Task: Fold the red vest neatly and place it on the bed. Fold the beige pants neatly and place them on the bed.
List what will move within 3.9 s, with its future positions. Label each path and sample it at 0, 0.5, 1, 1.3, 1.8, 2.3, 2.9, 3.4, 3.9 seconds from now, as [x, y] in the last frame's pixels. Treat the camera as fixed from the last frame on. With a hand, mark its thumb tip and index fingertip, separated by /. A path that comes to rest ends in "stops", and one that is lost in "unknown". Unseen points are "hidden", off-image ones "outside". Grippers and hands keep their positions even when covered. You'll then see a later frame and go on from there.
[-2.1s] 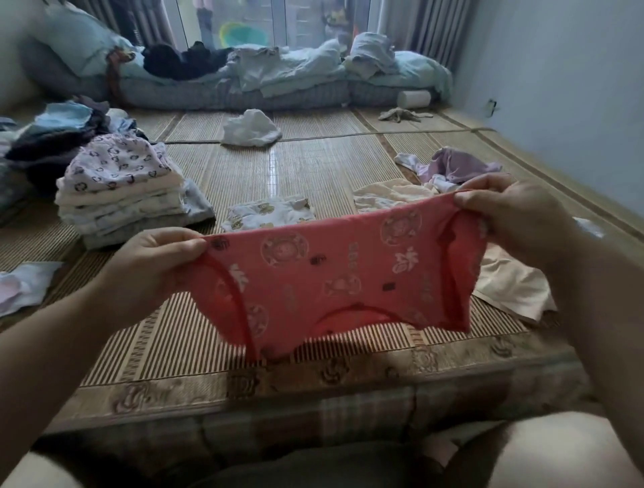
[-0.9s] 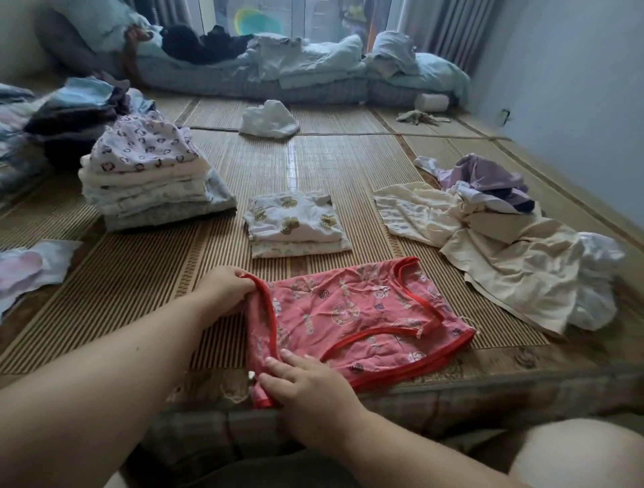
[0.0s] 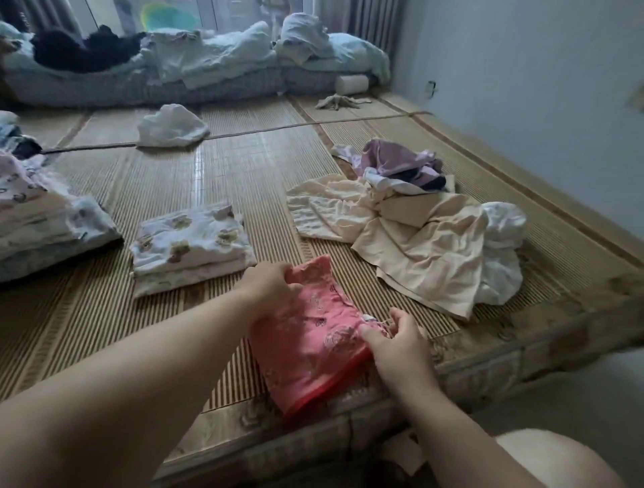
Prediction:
red patterned vest: [310, 337] [300, 349] [280, 351] [215, 241] [195, 238] [183, 236] stops
beige pants: [428, 247] [428, 247] [428, 247] [428, 247] [428, 247] [428, 247] [420, 244] [399, 242] [354, 114]
left hand: [302, 285]/[293, 279] [246, 346]/[225, 349] [241, 336]/[265, 288] [170, 245]/[159, 188] [164, 252]/[140, 232] [282, 252]/[286, 214] [395, 273]/[406, 252] [376, 194]/[373, 206] [194, 3]/[197, 19]
right hand: [360, 323]/[390, 308] [342, 310]/[356, 298] [304, 350]/[306, 284] [255, 242]/[253, 183] [219, 220]/[224, 193] [292, 237]/[307, 209] [428, 249]/[428, 227] [412, 245]/[411, 246] outside

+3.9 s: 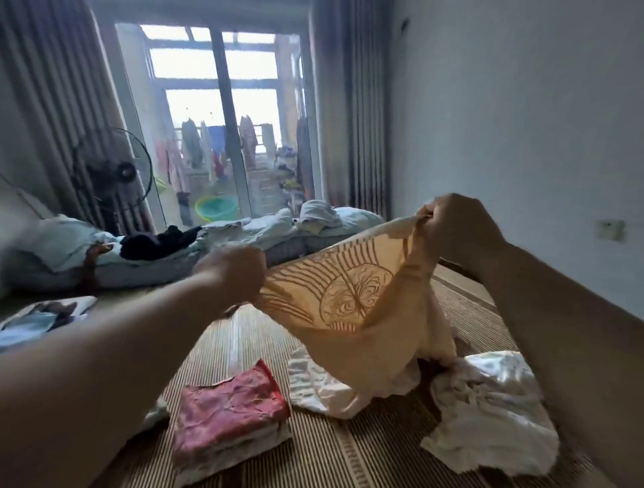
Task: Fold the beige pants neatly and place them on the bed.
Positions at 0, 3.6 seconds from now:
beige pants: [362, 307] [267, 358]
left hand: [259, 267]/[260, 275] [257, 194]/[261, 211]
right hand: [417, 218]/[416, 229] [254, 205]/[249, 217]

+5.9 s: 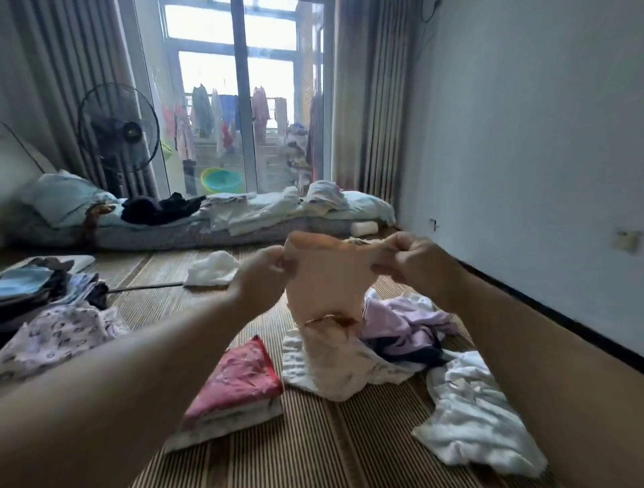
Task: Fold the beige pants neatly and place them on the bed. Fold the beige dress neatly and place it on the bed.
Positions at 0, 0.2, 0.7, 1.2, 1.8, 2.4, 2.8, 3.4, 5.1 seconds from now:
beige pants: [330, 307] [326, 381] outside [321, 454] outside outside outside [241, 394] [180, 397]
left hand: [297, 259]/[295, 262] [294, 421]/[304, 434] outside outside/[313, 476] outside [263, 426]/[267, 441] outside/[263, 453] [215, 407]/[219, 364] [282, 440]/[282, 380]
right hand: [378, 259]/[376, 257] [398, 416]/[392, 420] outside outside/[343, 479] outside [367, 416]/[368, 402] [340, 474]/[358, 453] [278, 374]/[270, 337] [318, 404]/[319, 403]

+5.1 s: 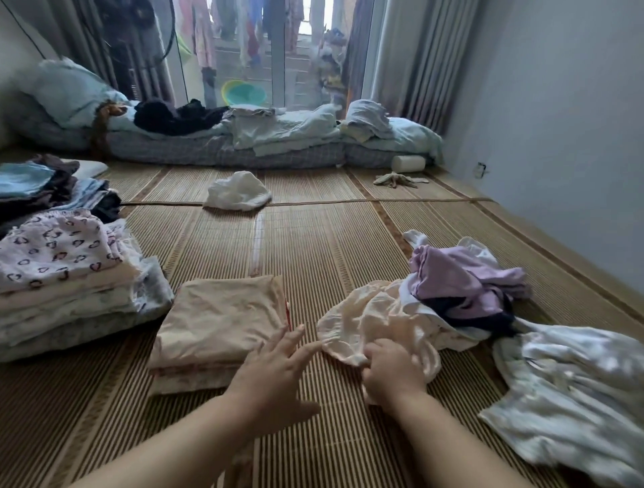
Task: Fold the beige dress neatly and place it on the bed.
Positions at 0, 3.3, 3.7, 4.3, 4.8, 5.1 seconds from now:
beige strappy dress: [380, 324] hidden outside outside outside outside
left hand: [321, 402]/[323, 332] outside unknown
right hand: [362, 362]/[362, 360] outside unknown

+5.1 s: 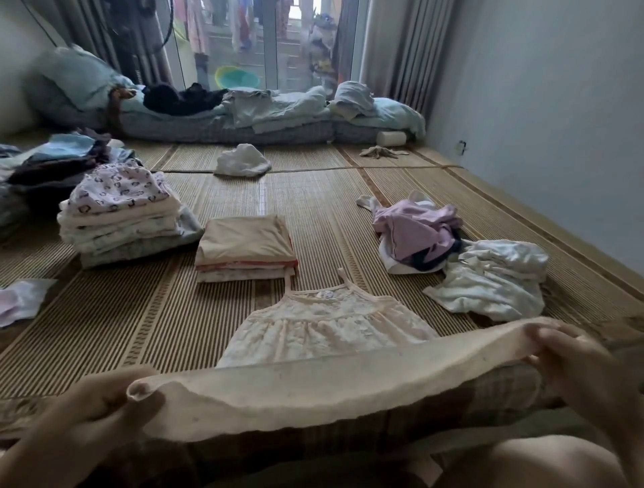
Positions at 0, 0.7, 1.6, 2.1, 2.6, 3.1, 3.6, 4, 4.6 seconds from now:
beige strappy dress: [332, 362] [320, 338] [322, 325] [316, 315] [307, 362] [315, 340] [323, 325] [330, 327] [340, 330]
left hand: [157, 389]/[169, 388] [241, 288]/[229, 258] [244, 356]/[267, 334] [216, 279]/[230, 279] [226, 341]/[234, 304] [205, 342]/[234, 326] [207, 329]/[213, 327] [270, 275]/[266, 284] [265, 368]/[294, 321]
right hand: [523, 330]/[507, 333] [380, 268]/[385, 254] [412, 340]/[394, 326] [414, 221]/[411, 218] [317, 290]/[333, 274] [224, 456]/[218, 370] [229, 358]/[223, 364] [348, 312]/[343, 320] [302, 404]/[316, 342]

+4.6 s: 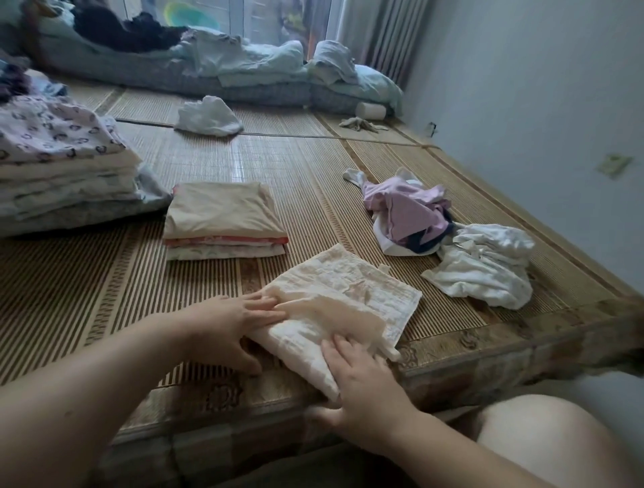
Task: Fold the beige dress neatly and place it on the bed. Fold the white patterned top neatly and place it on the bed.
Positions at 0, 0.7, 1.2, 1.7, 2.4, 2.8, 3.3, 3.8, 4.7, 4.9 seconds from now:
beige strappy dress: [332, 314] [327, 327] [325, 309] [314, 313] [239, 190] [232, 217] [211, 213] stops
white patterned top: [485, 264] [485, 264] [485, 264] [485, 264] [485, 264] [485, 264] [485, 264] [484, 265] [436, 199] [400, 158]
left hand: [264, 363]/[293, 308] [268, 332]/[270, 335] [296, 261]/[269, 238] [299, 308]/[283, 266] [202, 201]/[198, 156] [206, 218]/[194, 185] [335, 264]/[339, 216] [456, 296]/[458, 268] outside/[431, 13] outside
right hand: [310, 403]/[320, 332] [397, 319]/[376, 322] [378, 271]/[400, 263] [337, 307]/[366, 276] [257, 189]/[269, 152] [246, 208]/[267, 196] [359, 245]/[368, 223] [469, 286]/[479, 256] [544, 133]/[533, 142] [513, 84]/[510, 105]

